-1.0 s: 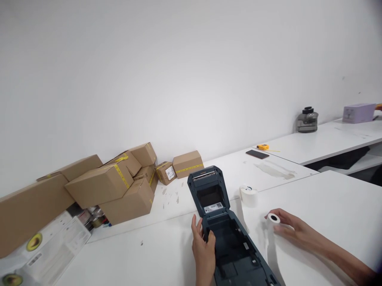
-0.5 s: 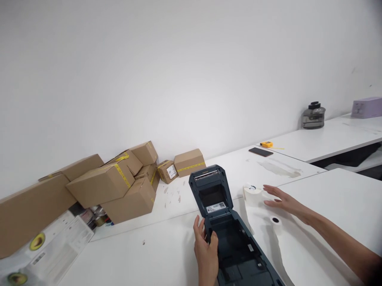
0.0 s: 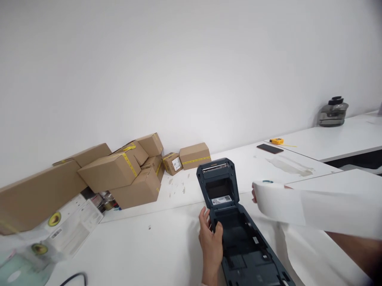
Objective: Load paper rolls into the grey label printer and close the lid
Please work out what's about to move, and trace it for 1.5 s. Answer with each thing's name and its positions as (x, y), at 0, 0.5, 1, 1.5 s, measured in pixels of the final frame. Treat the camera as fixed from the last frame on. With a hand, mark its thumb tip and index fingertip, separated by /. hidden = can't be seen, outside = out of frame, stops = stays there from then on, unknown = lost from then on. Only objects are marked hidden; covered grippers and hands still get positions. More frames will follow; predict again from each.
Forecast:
large white label roll: (269, 198) (238, 232) (237, 236) (236, 236)
left hand: (219, 222)/(206, 209) (216, 222)/(205, 210) (215, 221)/(209, 209) (217, 222)/(221, 219)
right hand: (258, 200)/(250, 196) (253, 250)/(228, 229) (248, 256)/(230, 234) (243, 258)/(221, 226)

